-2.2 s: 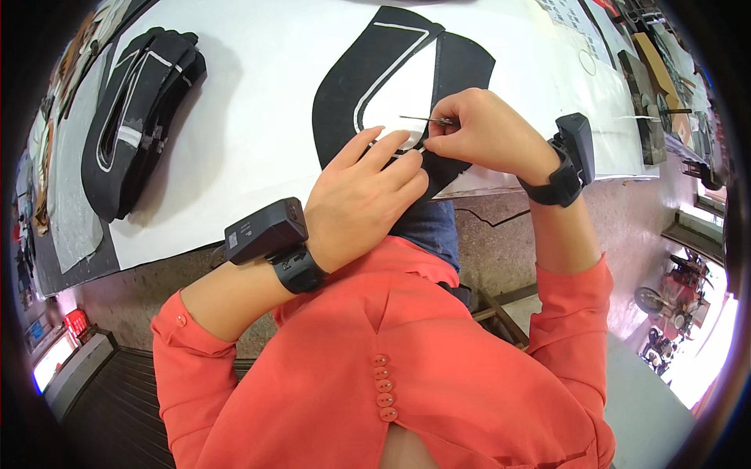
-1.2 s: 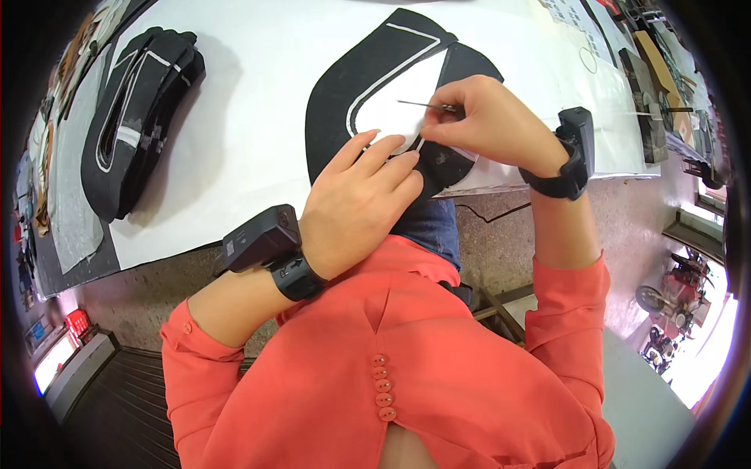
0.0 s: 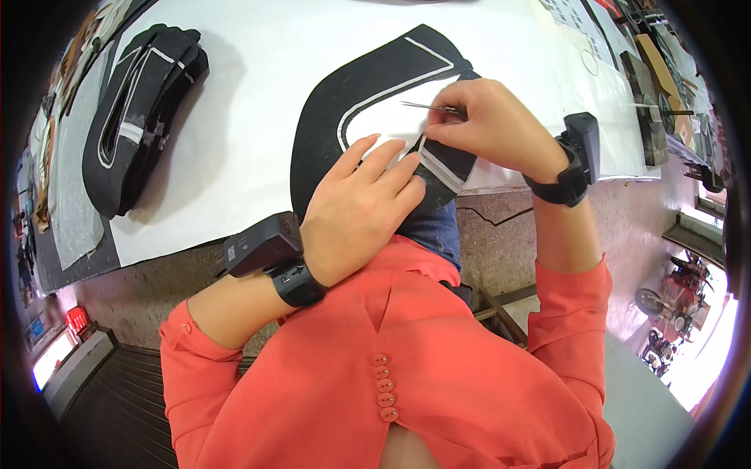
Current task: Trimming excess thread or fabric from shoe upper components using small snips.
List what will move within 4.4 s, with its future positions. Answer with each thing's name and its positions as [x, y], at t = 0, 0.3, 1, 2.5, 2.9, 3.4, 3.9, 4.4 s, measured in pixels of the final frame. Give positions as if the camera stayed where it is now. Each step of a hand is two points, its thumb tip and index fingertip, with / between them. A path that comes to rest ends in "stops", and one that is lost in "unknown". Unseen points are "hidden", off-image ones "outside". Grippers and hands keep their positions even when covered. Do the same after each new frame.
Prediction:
small metal thread snips: [440, 109] [445, 107] [467, 86] [484, 94] [471, 86] [520, 141] [510, 169] [495, 152]
black U-shaped shoe upper: [319, 123] [318, 124] [317, 124] [305, 131] [319, 111] [331, 105] [315, 109] [298, 116]
thin white reinforcing tape: [422, 143] [425, 142] [437, 123] [449, 117] [447, 107] [479, 121] [478, 149] [607, 91]
left hand: [399, 196]/[406, 184] [401, 193]/[412, 179] [404, 186]/[413, 174] [424, 162]/[436, 152] [421, 148]/[445, 136] [429, 139]/[447, 129] [430, 145]/[461, 127] [421, 131]/[448, 109]
right hand: [434, 128]/[438, 121] [437, 128]/[446, 125] [450, 105]/[460, 102] [464, 115]/[473, 112] [462, 106]/[470, 108] [506, 139]/[504, 126] [492, 167]/[489, 148] [480, 147]/[504, 155]

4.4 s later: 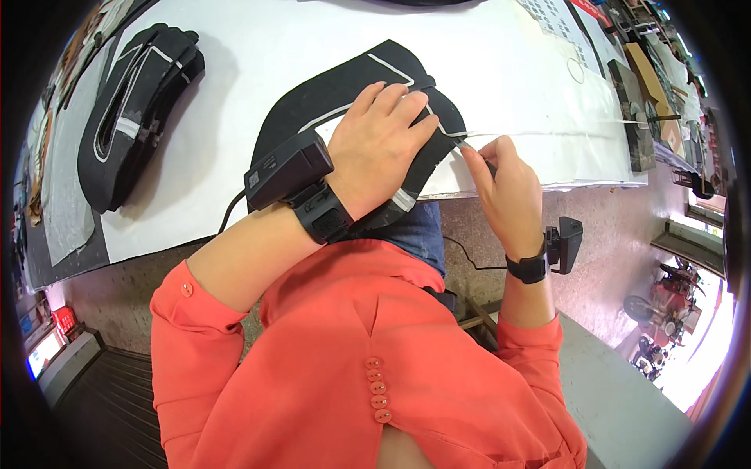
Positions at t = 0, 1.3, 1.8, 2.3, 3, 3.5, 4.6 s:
small metal thread snips: [479, 157] [421, 180] [427, 159] [429, 158] [425, 163] [417, 173] [447, 167]
black U-shaped shoe upper: [287, 120] [279, 164] [201, 89] [124, 113] stops
black U-shaped shoe upper: hidden hidden outside outside outside outside [365, 117]
left hand: [406, 136]/[433, 115] [228, 186]/[228, 154] [160, 99]/[160, 68] [85, 156]/[76, 141] outside outside [309, 168]/[327, 150]
right hand: [464, 152]/[487, 160] [401, 182]/[420, 171] [408, 162]/[418, 160] [409, 160]/[419, 162] [406, 166]/[410, 162] [401, 179]/[405, 171] [420, 163]/[434, 171]

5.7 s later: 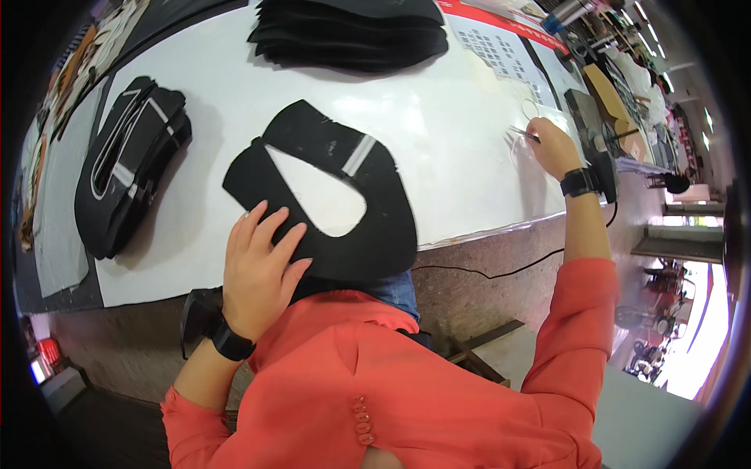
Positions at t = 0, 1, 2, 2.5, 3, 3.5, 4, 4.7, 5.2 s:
small metal thread snips: [528, 135] [307, 148] [305, 183] [307, 167] [302, 155] [360, 174] [365, 233] [354, 235] [361, 231]
black U-shaped shoe upper: [358, 246] [354, 240] [355, 241] [354, 241] [352, 239] [356, 240] [415, 179] [428, 191] [430, 173]
thin white reinforcing tape: [534, 114] [263, 191] [281, 221] [284, 211] [284, 204] [304, 184] [317, 205] [326, 206] [326, 215]
left hand: [296, 261]/[298, 227] [310, 256]/[310, 226] [299, 255]/[282, 231] [300, 257]/[299, 227] [297, 243]/[297, 221] [290, 227]/[299, 208] [288, 220]/[298, 204] [294, 214]/[308, 189] [295, 259]/[296, 225]
right hand: [527, 138]/[528, 134] [296, 168]/[297, 160] [312, 192]/[315, 186] [311, 177]/[314, 167] [304, 174]/[311, 164] [357, 179]/[349, 170] [375, 232]/[353, 213] [361, 239]/[351, 216] [370, 231]/[350, 219]

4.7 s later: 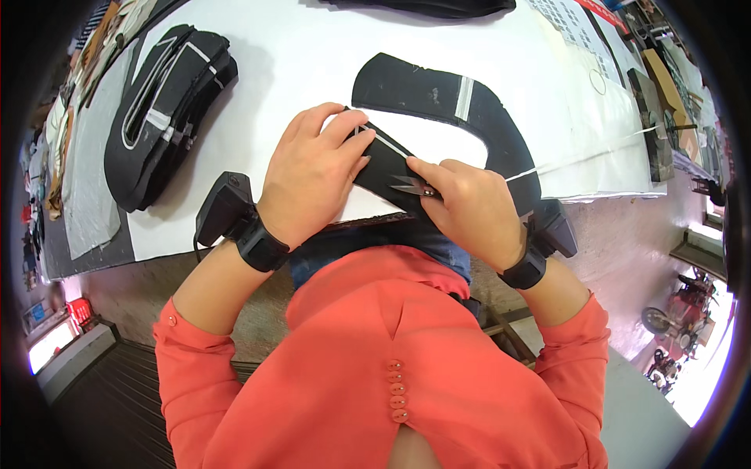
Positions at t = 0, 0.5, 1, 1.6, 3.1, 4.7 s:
small metal thread snips: [418, 188] [425, 184] [444, 155] [446, 148] [459, 137] [467, 140]
black U-shaped shoe upper: [505, 147] [503, 129] [485, 104] [494, 108] [482, 100] [487, 106]
thin white reinforcing tape: [397, 149] [387, 160] [416, 164] [419, 165] [422, 164] [453, 159]
left hand: [353, 160]/[370, 133] [350, 209]/[355, 172] [379, 197]/[393, 173] [396, 200]/[408, 180] [394, 200]/[408, 180] [438, 194]/[457, 182]
right hand: [425, 192]/[416, 166] [435, 184]/[414, 170] [444, 174]/[443, 151] [442, 163]/[448, 152] [449, 160]/[459, 167] [471, 161]/[482, 157]

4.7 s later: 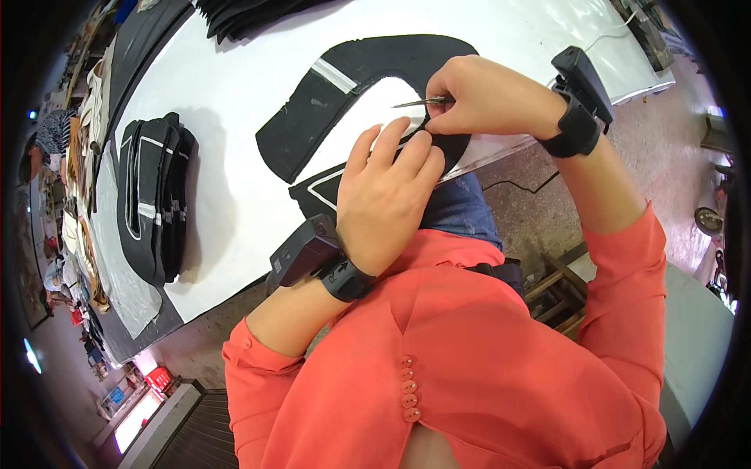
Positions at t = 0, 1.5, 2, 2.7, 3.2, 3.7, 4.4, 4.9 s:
small metal thread snips: [428, 102] [423, 112] [429, 115] [425, 103] [431, 90] [431, 88] [414, 127] [417, 125]
black U-shaped shoe upper: [428, 59] [454, 155] [450, 171] [456, 163] [462, 155] [463, 152] [391, 183] [424, 188]
thin white reinforcing tape: [420, 129] [424, 143] [426, 146] [428, 137] [430, 131] [431, 124] [405, 154] [411, 155]
left hand: [417, 171]/[431, 151] [410, 184]/[426, 166] [400, 190]/[411, 182] [408, 187]/[423, 168] [415, 182]/[428, 164] [419, 176]/[428, 163] [368, 218]/[367, 187] [401, 198]/[407, 182]
right hand: [441, 122]/[454, 112] [440, 132]/[448, 118] [439, 136]/[448, 125] [436, 126]/[450, 111] [439, 117]/[452, 103] [439, 111]/[448, 98] [423, 142]/[434, 129] [427, 146]/[433, 139]

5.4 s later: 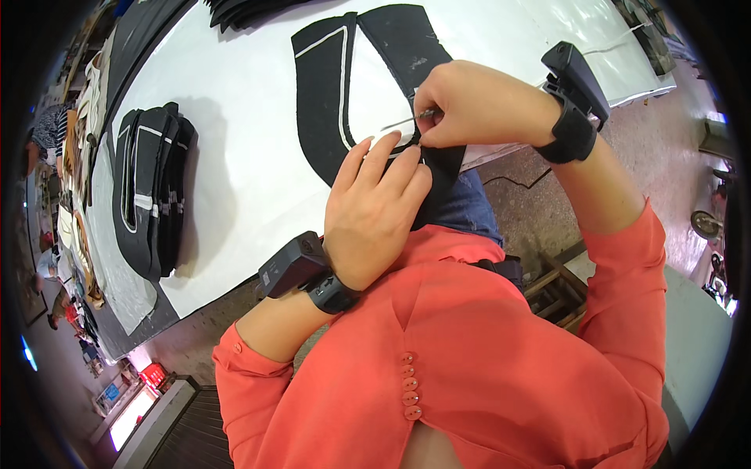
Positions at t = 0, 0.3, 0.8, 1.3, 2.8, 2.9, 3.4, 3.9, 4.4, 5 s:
small metal thread snips: [418, 117] [414, 108] [416, 112] [408, 106] [406, 90] [402, 90] [401, 97] [407, 101] [399, 91] [411, 91]
black U-shaped shoe upper: [437, 174] [443, 162] [321, 137] [312, 131] [314, 125] [311, 125] [310, 129] [302, 133] [303, 141] [302, 143]
thin white reinforcing tape: [419, 144] [419, 137] [416, 141] [406, 142] [401, 128] [400, 129] stops
left hand: [405, 187]/[418, 168] [408, 185]/[422, 165] [405, 192]/[412, 172] [388, 190]/[406, 171] [381, 179]/[397, 165] [383, 178]/[400, 162] [388, 177]/[402, 163] [376, 189]/[393, 172] [373, 192]/[396, 170] [384, 191]/[399, 169]
right hand: [433, 129]/[440, 117] [433, 124]/[442, 114] [428, 128]/[438, 117] [419, 132]/[429, 124] [414, 117]/[419, 107] [413, 118]/[418, 109] [413, 122]/[418, 112] [415, 129]/[420, 116] [408, 120]/[414, 104] [415, 120]/[424, 113]

